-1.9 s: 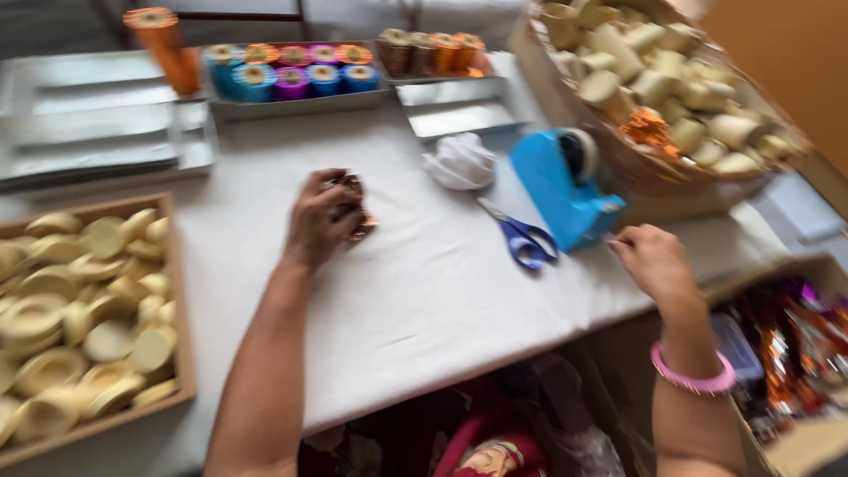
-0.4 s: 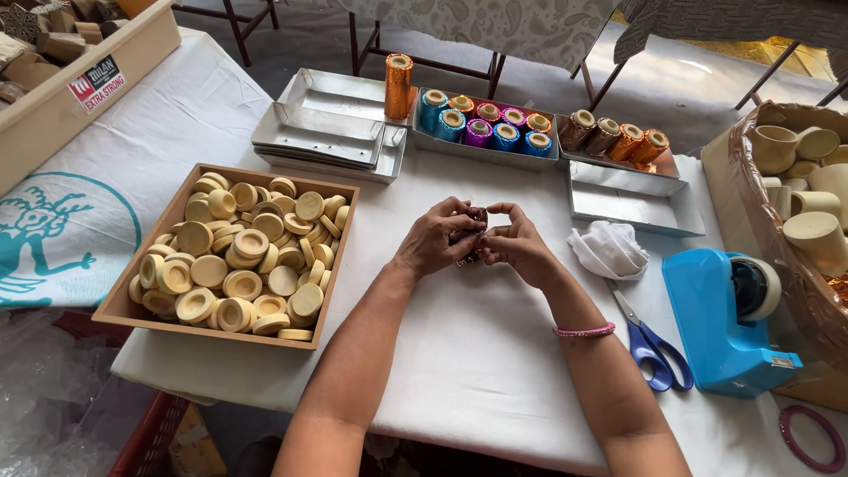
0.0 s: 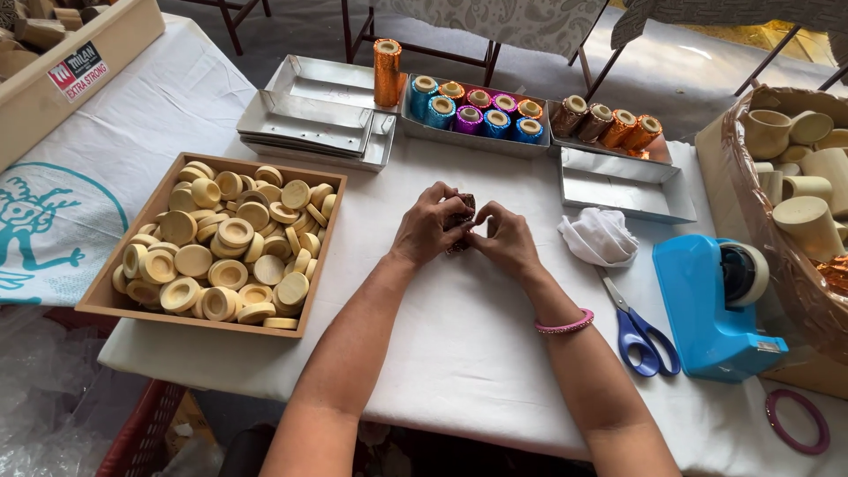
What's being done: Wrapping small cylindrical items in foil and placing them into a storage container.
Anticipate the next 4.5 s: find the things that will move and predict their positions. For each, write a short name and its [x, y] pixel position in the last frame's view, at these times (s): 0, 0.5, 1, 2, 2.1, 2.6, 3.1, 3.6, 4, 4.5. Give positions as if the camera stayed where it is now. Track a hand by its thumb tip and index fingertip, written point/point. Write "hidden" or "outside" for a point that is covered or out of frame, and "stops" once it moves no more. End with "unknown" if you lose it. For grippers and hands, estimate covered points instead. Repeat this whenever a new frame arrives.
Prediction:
brown foil-wrapped cylinder: [460, 223] [456, 227] [467, 208] [462, 210] [459, 204] [468, 212] [454, 203] [465, 203] [469, 213] [468, 218]
left hand: [471, 228]/[467, 210] [469, 232]/[459, 190] [470, 240]/[463, 198] [467, 241]/[463, 204] [468, 236]/[459, 198] [474, 240]/[463, 197] [477, 233]/[449, 189] [474, 244]/[458, 203] stops
right hand: [470, 237]/[481, 224] [503, 209]/[513, 199] [500, 202]/[512, 172] [514, 201]/[529, 197] [480, 232]/[493, 232] [470, 241]/[475, 223] [466, 242]/[479, 233] [462, 243]/[472, 238] [467, 237]/[476, 227] [466, 243]/[468, 229]

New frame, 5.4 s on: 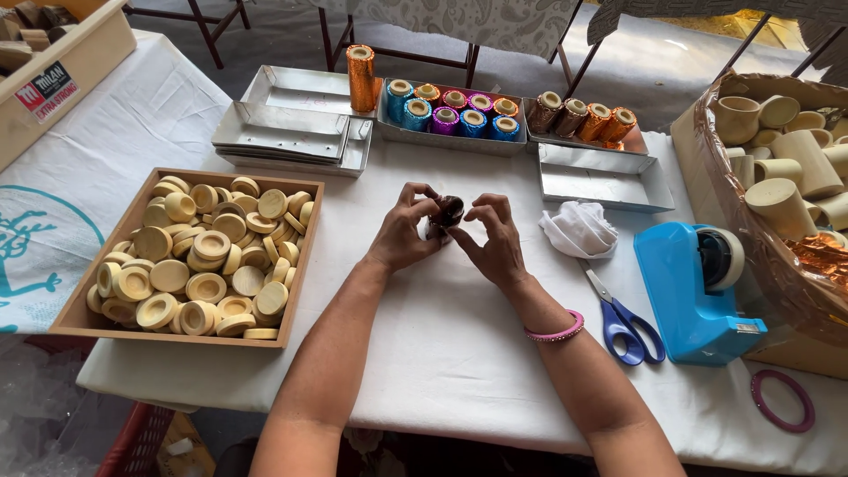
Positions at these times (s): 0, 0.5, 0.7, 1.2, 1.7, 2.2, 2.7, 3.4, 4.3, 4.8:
brown foil-wrapped cylinder: [445, 216] [442, 217] [445, 218] [450, 219] [449, 219] [448, 215] [452, 216] [466, 214] stops
round wooden cap: hidden hidden hidden hidden hidden hidden hidden hidden [455, 173] [424, 170]
left hand: [449, 237]/[446, 214] [448, 229]/[439, 213] [455, 235]/[442, 203] [455, 236]/[449, 213] [455, 235]/[448, 215] [454, 233]/[445, 210] [460, 228]/[452, 211] [470, 225]/[466, 216] [477, 238]/[461, 185] [472, 233]/[455, 205]
right hand: [452, 231]/[469, 214] [446, 239]/[450, 218] [448, 236]/[460, 215] [452, 233]/[460, 214] [449, 232]/[457, 212] [450, 231]/[452, 218] [453, 231]/[457, 218] [293, 238]/[289, 224] [460, 183]/[455, 160] [476, 189]/[477, 177]

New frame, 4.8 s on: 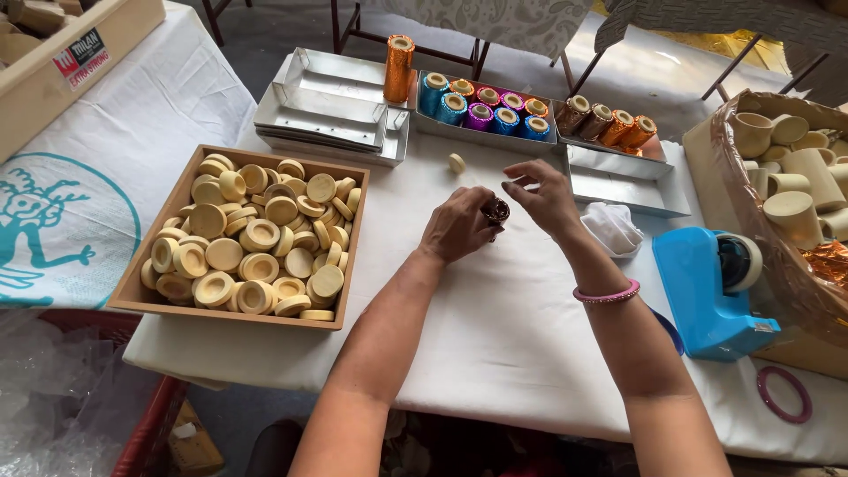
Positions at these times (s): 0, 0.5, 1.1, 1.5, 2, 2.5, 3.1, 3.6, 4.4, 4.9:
brown foil-wrapped cylinder: [493, 213] [501, 217] [499, 220] [497, 223] [494, 210] [483, 222] [485, 220] [486, 220] [478, 219] [475, 216]
round wooden cap: [456, 163] [456, 163] [430, 161] [412, 160] [494, 170] [490, 207] [491, 211] [494, 214] hidden hidden
right hand: [506, 185]/[507, 174] [438, 165]/[436, 135] [417, 161]/[416, 120] [416, 178]/[417, 162] [496, 179]/[496, 151] [492, 220]/[485, 203] [493, 212]/[485, 208] [493, 211]/[484, 209] [471, 246]/[484, 196] [474, 247]/[486, 204]

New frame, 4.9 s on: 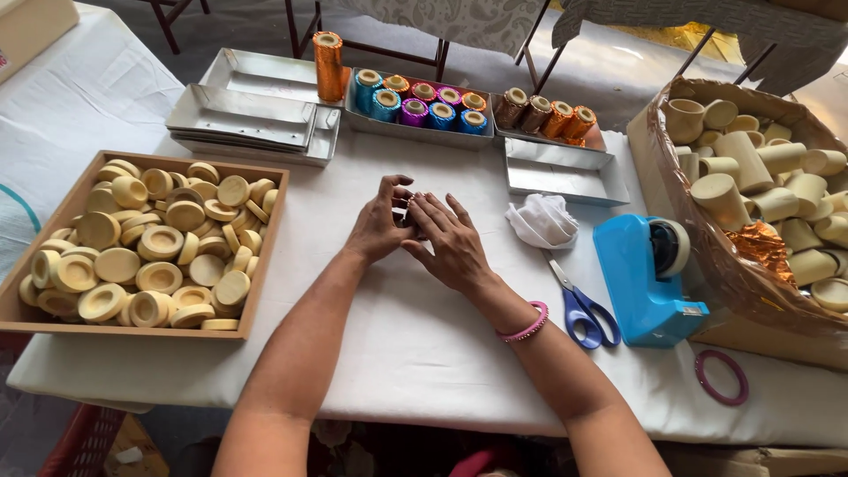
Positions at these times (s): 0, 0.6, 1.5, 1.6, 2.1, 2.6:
brown foil-wrapped cylinder: [404, 215] [407, 220] [557, 107] [556, 114] [532, 123] [529, 120]
round wooden cap: hidden hidden [560, 100] [560, 108] [535, 116] [533, 114]
left hand: [431, 232]/[409, 183] [431, 234]/[419, 188] [432, 221]/[425, 195] [431, 221]/[427, 198] stops
right hand: [402, 245]/[412, 202] [404, 245]/[415, 202] [537, 114]/[577, 79] [540, 117]/[576, 91] [519, 130]/[563, 94] [517, 129]/[564, 90]

